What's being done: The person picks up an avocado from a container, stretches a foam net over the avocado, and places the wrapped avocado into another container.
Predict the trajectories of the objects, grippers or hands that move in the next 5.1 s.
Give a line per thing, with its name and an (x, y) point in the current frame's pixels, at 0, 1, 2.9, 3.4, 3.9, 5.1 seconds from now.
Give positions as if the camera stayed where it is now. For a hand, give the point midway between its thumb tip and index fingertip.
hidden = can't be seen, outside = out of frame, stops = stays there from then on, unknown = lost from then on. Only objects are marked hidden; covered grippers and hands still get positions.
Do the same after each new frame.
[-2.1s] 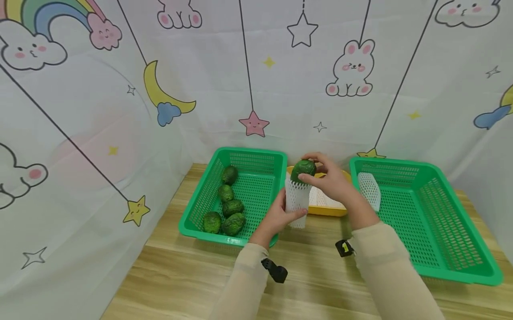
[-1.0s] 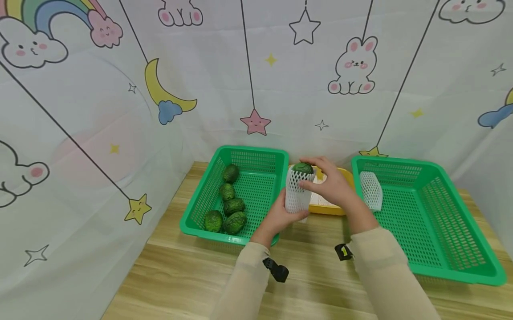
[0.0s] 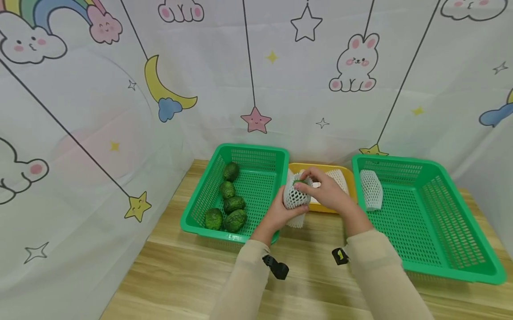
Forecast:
green avocado: (297, 193) (300, 187) hidden (393, 190) stops
white foam net: (297, 196) (301, 186) hidden (393, 191) stops
left hand: (296, 193) (295, 191) (299, 198) (299, 198) (281, 166) unknown
right hand: (293, 183) (299, 171) unknown

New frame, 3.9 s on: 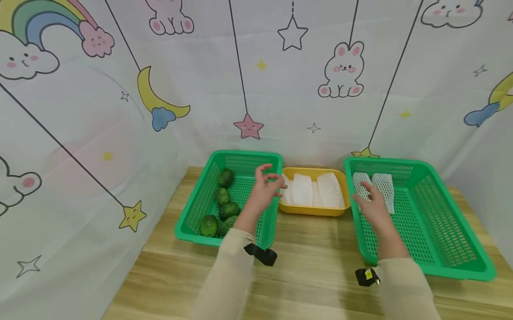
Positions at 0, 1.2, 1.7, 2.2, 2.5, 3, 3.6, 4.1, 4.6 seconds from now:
green avocado: (228, 226) (228, 226) (231, 224) (234, 222) (236, 213) (257, 194) (292, 201) (314, 221) (317, 234)

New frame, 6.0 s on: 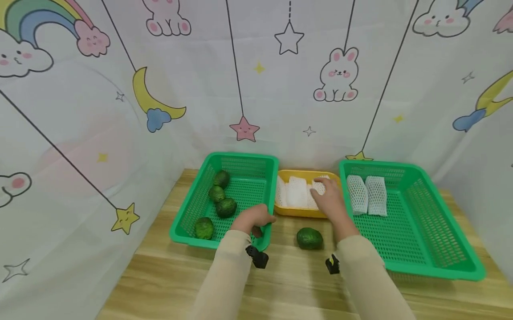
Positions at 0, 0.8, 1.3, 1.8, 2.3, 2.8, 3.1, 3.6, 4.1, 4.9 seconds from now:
green avocado: (309, 238) (309, 238) (309, 238) (309, 238) (307, 237) (314, 223) (304, 161) (293, 177) (286, 190) (285, 192)
white foam net: (321, 188) (296, 176) (306, 188) (297, 191) (287, 195) (285, 195) (285, 197) (289, 199) (285, 199) (286, 191)
left hand: (268, 219) (272, 193) (281, 189) (299, 195) (288, 198) stops
right hand: (311, 186) (299, 181) (318, 186) (310, 188) (299, 227) (300, 216) (303, 160) (286, 171) (280, 187) (281, 177)

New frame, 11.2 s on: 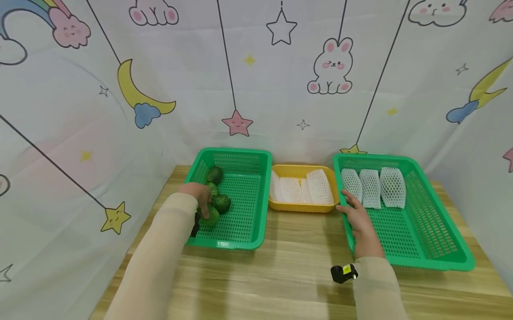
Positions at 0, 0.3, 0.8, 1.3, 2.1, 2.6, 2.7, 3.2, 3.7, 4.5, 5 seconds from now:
green avocado: (209, 216) (226, 198) (256, 187) (292, 195) (305, 231) stops
white foam net: (319, 187) (319, 187) (319, 187) (319, 187) (319, 187) (319, 187) (319, 187) (319, 187) (316, 181) (290, 184) (291, 201)
left hand: (209, 206) (222, 195) (252, 186) (286, 194) (300, 227) (300, 228) (300, 225) (262, 203) (263, 206) (267, 188) (271, 195)

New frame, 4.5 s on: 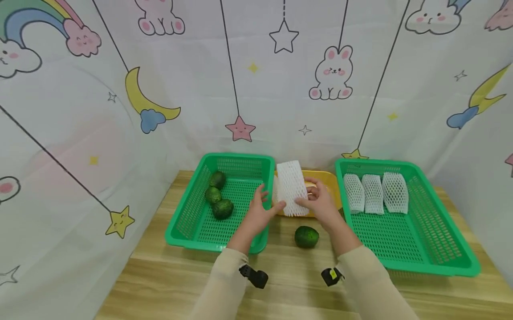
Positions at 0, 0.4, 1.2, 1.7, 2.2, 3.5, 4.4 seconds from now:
green avocado: (306, 236) (306, 236) (305, 235) (299, 213) (290, 184) (285, 193) (285, 194)
white foam net: (293, 188) (293, 205) (283, 200) (284, 201) (286, 202) (285, 197) (286, 194)
left hand: (270, 192) (274, 199) (283, 200) (285, 200) (286, 202) (283, 200) (281, 199)
right hand: (295, 186) (306, 197) (299, 225) unknown

